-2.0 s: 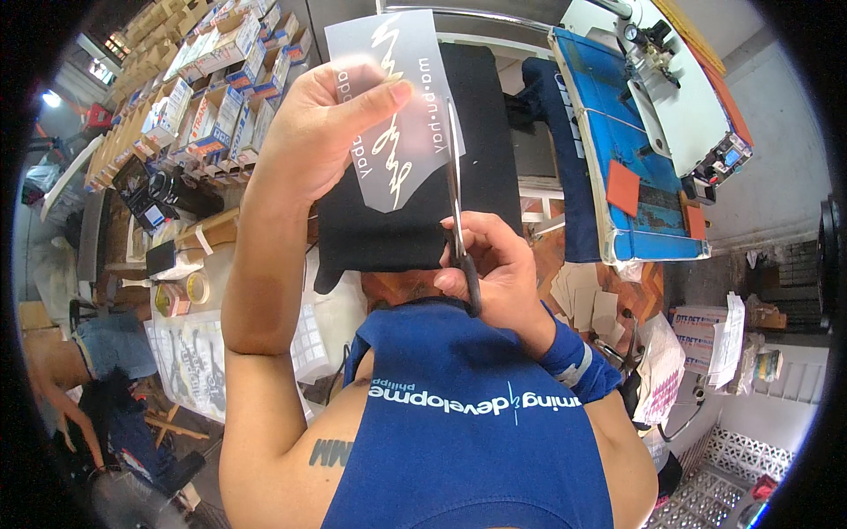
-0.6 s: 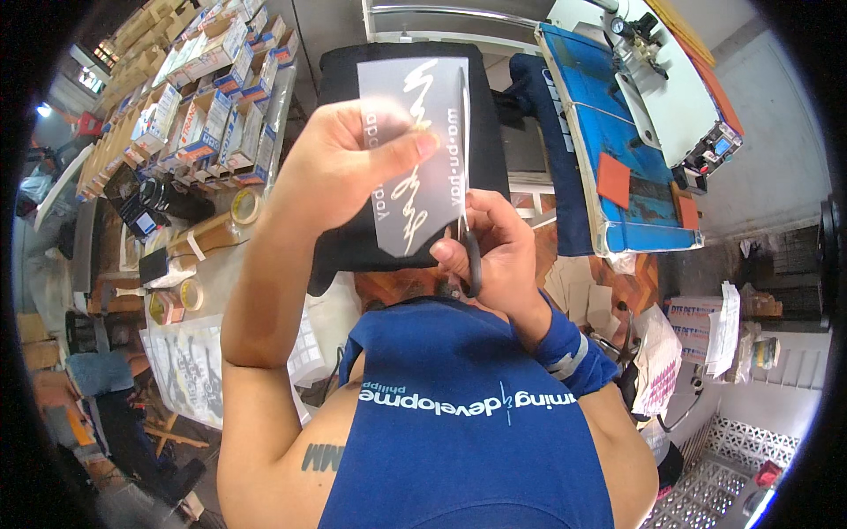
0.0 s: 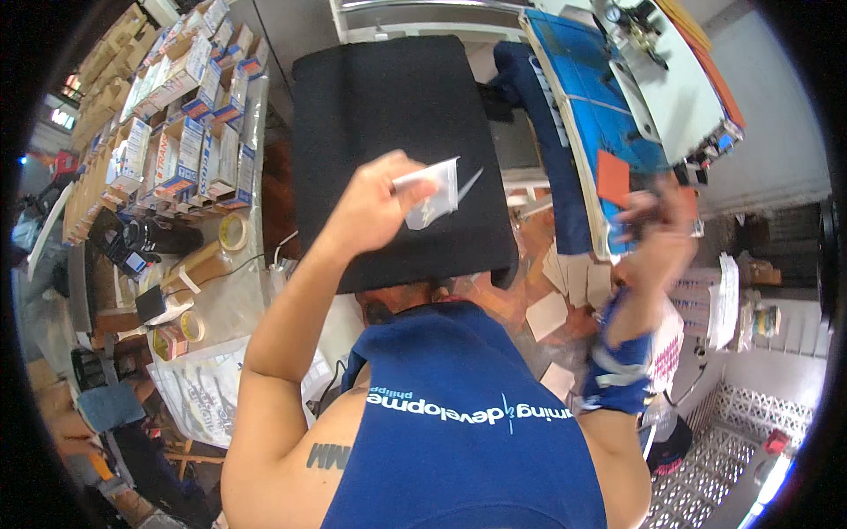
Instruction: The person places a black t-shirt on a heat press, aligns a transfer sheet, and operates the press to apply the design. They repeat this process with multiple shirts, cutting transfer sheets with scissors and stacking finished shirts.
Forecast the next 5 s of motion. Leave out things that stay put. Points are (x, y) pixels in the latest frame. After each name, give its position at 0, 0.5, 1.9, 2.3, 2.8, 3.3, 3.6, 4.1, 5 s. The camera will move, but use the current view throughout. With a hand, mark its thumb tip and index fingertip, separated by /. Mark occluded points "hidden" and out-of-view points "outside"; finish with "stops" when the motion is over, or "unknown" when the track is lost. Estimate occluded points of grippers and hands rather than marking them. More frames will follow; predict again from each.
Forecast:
black-handled scissors: (646, 212) (728, 83) hidden hidden hidden hidden hidden hidden hidden
Mabuhay transfer sheet: (431, 193) (389, 199) (389, 89) stops
left hand: (433, 190)/(432, 188) (387, 209)/(400, 196) (375, 123)/(367, 102) stops
right hand: (650, 205)/(656, 170) (718, 68)/(727, 69) (397, 118)/(402, 94) (411, 103)/(418, 86) (396, 120)/(406, 94) stops

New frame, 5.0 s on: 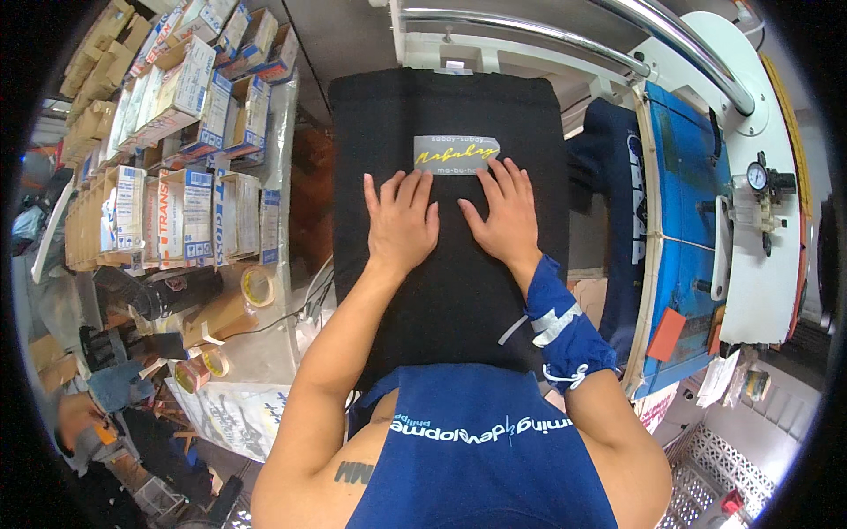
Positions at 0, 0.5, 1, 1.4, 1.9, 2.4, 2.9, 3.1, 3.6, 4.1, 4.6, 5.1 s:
left hand: (433, 207)/(428, 175) (433, 207)/(426, 174) (433, 207)/(425, 173) (432, 207)/(425, 173) (431, 207)/(423, 173) (430, 208)/(422, 174) (325, 166)/(336, 172) (321, 182)/(355, 184) (259, 164)/(275, 151) (250, 166)/(259, 147) (246, 163)/(255, 143) (253, 156)/(268, 140)

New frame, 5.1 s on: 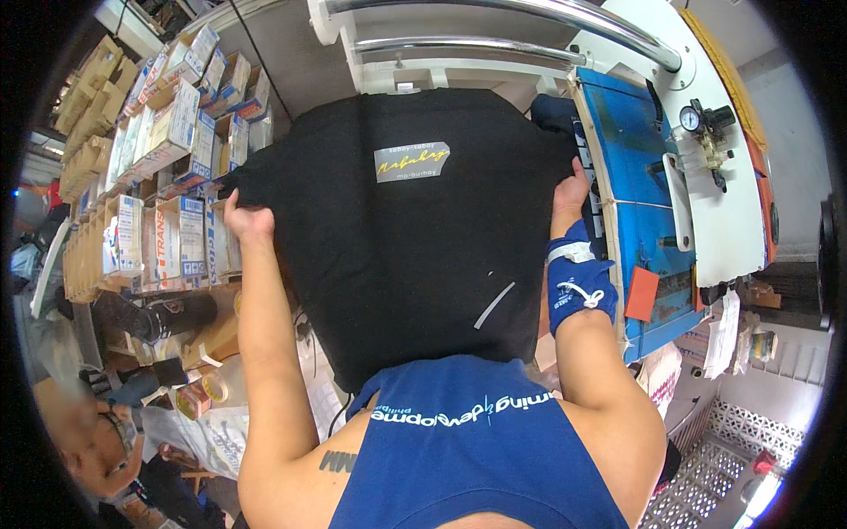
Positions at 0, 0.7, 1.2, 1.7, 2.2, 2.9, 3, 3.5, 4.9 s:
black Mabuhay t-shirt: (413, 227) (412, 121) stops
thin transfer film offcut: (494, 305) (506, 300) (497, 368) hidden hidden hidden hidden hidden hidden
sliding heat press head with blue platen: (672, 192) (669, 193) (653, 206) (547, 266) (470, 259) (440, 240) stops
navy Pilipinas cheerleading t-shirt: (578, 152) (578, 152) (578, 152) (578, 152) (578, 152) (627, 228) (631, 230) (655, 422) (598, 516)
left hand: (237, 186)/(249, 172) (495, 314)/(497, 287) (481, 350)/(490, 340) (334, 389)/(337, 387) (366, 390)/(367, 390) (548, 313)/(551, 310) (567, 312)/(570, 303) outside/(581, 526) (562, 501)/(559, 509)
right hand: (570, 155)/(559, 149) (702, 268)/(711, 269) (666, 277)/(687, 270) (563, 329)/(664, 317) (489, 351)/(571, 312) (666, 279)/(667, 278) (681, 263)/(679, 257) (690, 476)/(671, 464) (532, 511)/(523, 511)

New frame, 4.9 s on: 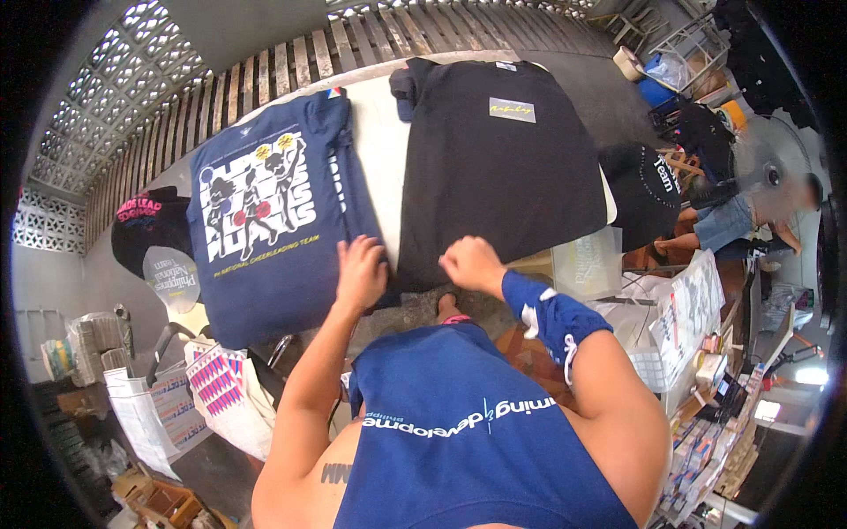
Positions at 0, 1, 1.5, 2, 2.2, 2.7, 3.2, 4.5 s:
navy Pilipinas cheerleading t-shirt: (271, 218) (559, 173) stops
black Mabuhay t-shirt: (496, 172) (496, 172) (496, 172) (489, 182) (486, 167) (618, 261) (559, 355) outside
Mabuhay transfer sheet: (511, 110) (515, 106) (530, 103) (639, 355) (581, 396) hidden hidden hidden
left hand: (378, 267)/(377, 248) (434, 240)/(427, 214) (437, 229)/(433, 207) (414, 75)/(407, 71) (422, 55)/(417, 49) (641, 256)/(619, 264) (635, 350)/(635, 349) outside
right hand: (445, 260)/(452, 251) (489, 118)/(480, 111) (551, 103)/(553, 96) (618, 364)/(618, 370) (572, 406)/(573, 413) (604, 342)/(617, 344) (551, 434)/(559, 420) outside

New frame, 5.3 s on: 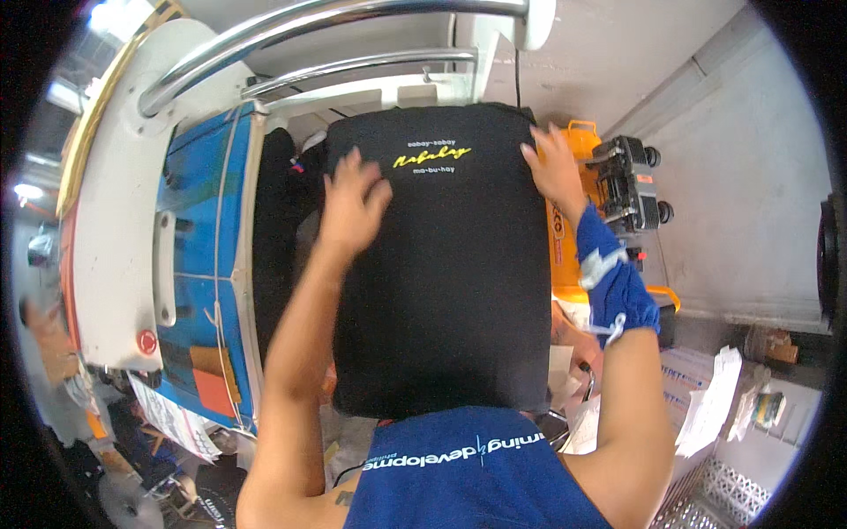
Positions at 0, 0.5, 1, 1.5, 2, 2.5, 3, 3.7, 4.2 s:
Mabuhay transfer sheet: hidden hidden hidden hidden hidden (209, 208) (209, 208) (209, 208) (155, 291)
black Mabuhay t-shirt: (278, 225) (278, 225) (278, 225) (278, 225) (278, 225) (278, 225) (278, 225) (248, 260) (171, 324)
sliding heat press head with blue platen: (165, 251) (165, 251) (165, 251) (167, 262) (213, 303) (370, 247) (448, 252) (336, 347) (336, 347)
black Mabuhay t-shirt: (443, 258) (453, 247) (450, 249) (443, 224) (340, 292) stops
left hand: (382, 190)/(368, 165) (338, 367)/(348, 367) (343, 385)/(342, 385) (155, 334)/(148, 334) (267, 398)/(224, 371) (182, 360)/(188, 357) (184, 337)/(186, 333) (169, 315)/(183, 313) (116, 363)/(119, 344)
right hand: (527, 148)/(539, 129) (564, 335)/(549, 330) (567, 337)/(562, 336) (547, 340)/(547, 340) (461, 365)/(465, 355) (441, 382)/(539, 370) (597, 355)/(641, 336) (288, 368)/(304, 341) (189, 313)/(192, 276)

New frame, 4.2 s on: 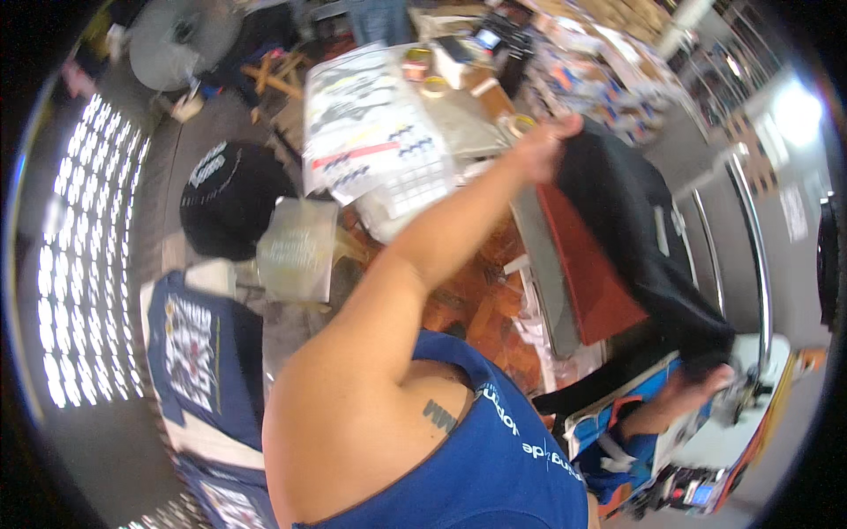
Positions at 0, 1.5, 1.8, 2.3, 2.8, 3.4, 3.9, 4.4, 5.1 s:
Mabuhay transfer sheet: (660, 230) (161, 354) (161, 354) (161, 354) (161, 354) (161, 354) (161, 354) (161, 354) hidden
black Mabuhay t-shirt: (635, 245) (187, 354) stops
black National Team t-shirt: (236, 198) (236, 198) (236, 198) (234, 197) (178, 171) (346, 275) (392, 338) (484, 327) (526, 248)
left hand: (569, 116)/(585, 128) (269, 353)/(262, 349) (244, 256)/(245, 252) (193, 256)/(198, 255) (169, 155)/(175, 152) (304, 307)/(324, 305) (429, 302)/(453, 292) (450, 250)/(454, 238) (493, 184)/(497, 177)
right hand: (722, 370)/(718, 348) (402, 288)/(408, 285) (447, 279)/(455, 280) (405, 286)/(414, 291) (336, 210)/(339, 204) (418, 254)/(416, 245) (440, 347)/(408, 299) (537, 421)/(550, 404) (579, 410)/(587, 412)

